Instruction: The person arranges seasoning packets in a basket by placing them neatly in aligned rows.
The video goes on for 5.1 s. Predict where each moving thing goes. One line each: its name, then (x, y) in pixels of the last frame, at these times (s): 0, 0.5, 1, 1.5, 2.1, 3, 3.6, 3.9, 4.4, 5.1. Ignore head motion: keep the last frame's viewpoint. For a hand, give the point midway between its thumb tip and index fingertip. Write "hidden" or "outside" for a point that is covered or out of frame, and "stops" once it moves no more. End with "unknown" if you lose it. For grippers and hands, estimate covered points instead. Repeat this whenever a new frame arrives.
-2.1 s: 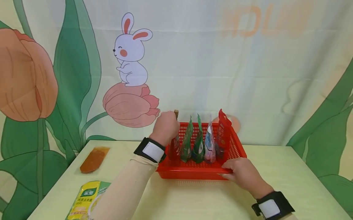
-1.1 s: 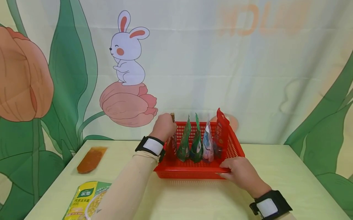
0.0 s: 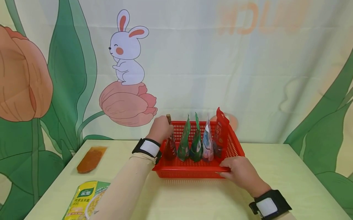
clear pouch of orange seasoning: (92, 159) (92, 159) (92, 159) (92, 159) (92, 159) (97, 156) (97, 155) (98, 154) (106, 147) (129, 140)
left hand: (168, 125) (168, 126) (142, 121) (105, 150) (96, 154) (94, 157) (95, 156) (98, 153) (109, 152) (133, 146)

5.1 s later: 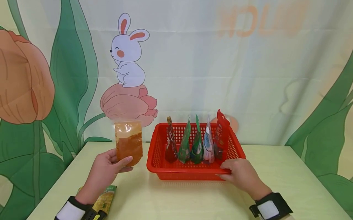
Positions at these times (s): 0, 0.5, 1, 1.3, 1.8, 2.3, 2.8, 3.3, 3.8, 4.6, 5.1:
clear pouch of orange seasoning: (129, 142) (154, 148) (173, 153) (183, 159) (189, 163) (191, 166) (193, 167) (194, 168) (196, 164) (196, 149) (192, 147)
left hand: (133, 147) (154, 152) (171, 159) (178, 163) (184, 168) (185, 170) (186, 171) (187, 171) (187, 167) (191, 148) (194, 150)
right hand: (211, 166) (211, 166) (208, 167) (206, 160) (202, 154) (195, 160) (189, 163) (186, 163) (188, 161) (189, 161) (185, 163)

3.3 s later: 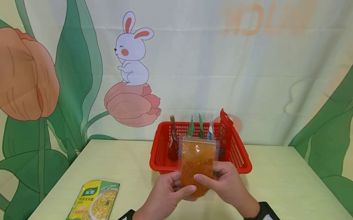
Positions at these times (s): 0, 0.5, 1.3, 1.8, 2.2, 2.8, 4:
clear pouch of orange seasoning: (197, 167) (199, 162) (200, 148) (195, 146) (194, 144) (191, 142) (174, 160)
left hand: (190, 170) (189, 165) (194, 147) (197, 149) (193, 149) (189, 150) (172, 139)
right hand: (189, 162) (191, 160) (192, 160) (188, 162) (184, 162) (185, 165) (208, 168)

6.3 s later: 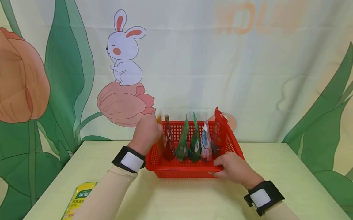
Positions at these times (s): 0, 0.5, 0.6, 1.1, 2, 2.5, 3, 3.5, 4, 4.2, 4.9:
clear pouch of orange seasoning: (161, 140) (161, 140) (161, 140) (162, 141) (163, 147) (163, 148) (163, 150) (163, 149) (163, 148) (162, 144) (162, 141)
left hand: (157, 127) (158, 126) (158, 127) (161, 129) (163, 133) (164, 135) (164, 138) (163, 138) (163, 138) (162, 137) (150, 134)

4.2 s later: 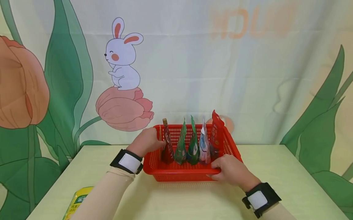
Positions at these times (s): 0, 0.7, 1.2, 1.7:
left hand: (160, 140) (148, 137) (138, 159) (122, 179)

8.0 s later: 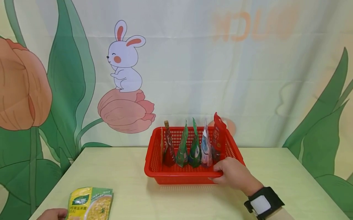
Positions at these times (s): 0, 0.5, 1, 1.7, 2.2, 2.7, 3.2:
yellow and green corn soup packet: hidden hidden (98, 203) (104, 202) (110, 200) (121, 196) (131, 195)

